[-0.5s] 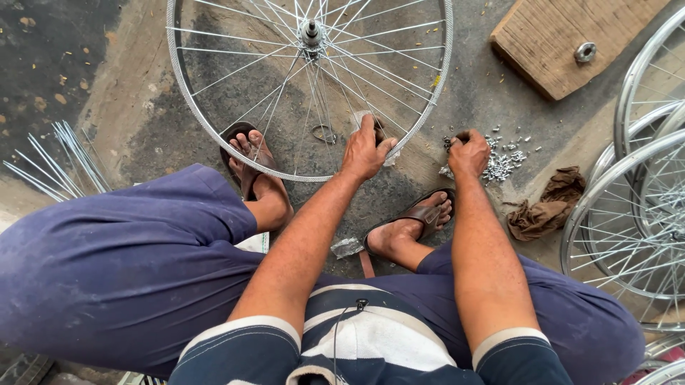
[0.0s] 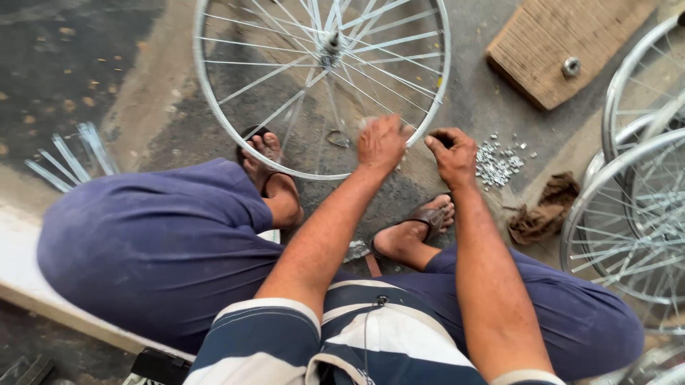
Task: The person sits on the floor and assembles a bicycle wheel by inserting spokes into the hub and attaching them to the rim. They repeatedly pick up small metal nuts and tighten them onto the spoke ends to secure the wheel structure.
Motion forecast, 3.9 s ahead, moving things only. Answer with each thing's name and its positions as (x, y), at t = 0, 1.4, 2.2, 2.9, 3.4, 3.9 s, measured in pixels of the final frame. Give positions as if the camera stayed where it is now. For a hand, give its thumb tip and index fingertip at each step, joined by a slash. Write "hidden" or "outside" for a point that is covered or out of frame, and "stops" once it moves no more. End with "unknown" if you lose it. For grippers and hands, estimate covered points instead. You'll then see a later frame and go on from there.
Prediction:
spoked bicycle wheel: (326, 53) (337, 51) (332, 57) (334, 64) stops
small metal spoke nut: (428, 138) (427, 137) (415, 154) (423, 149) (432, 146) (430, 143)
left hand: (412, 132)/(398, 130) (382, 102)/(383, 95) (378, 91)/(384, 71) (334, 115)/(325, 98) (357, 118)/(347, 108) (355, 113)/(351, 111)
right hand: (430, 140)/(432, 135) (432, 134)/(435, 125) (420, 151)/(423, 146) (436, 146)/(439, 142) (438, 143)/(442, 137) (430, 143)/(435, 137)

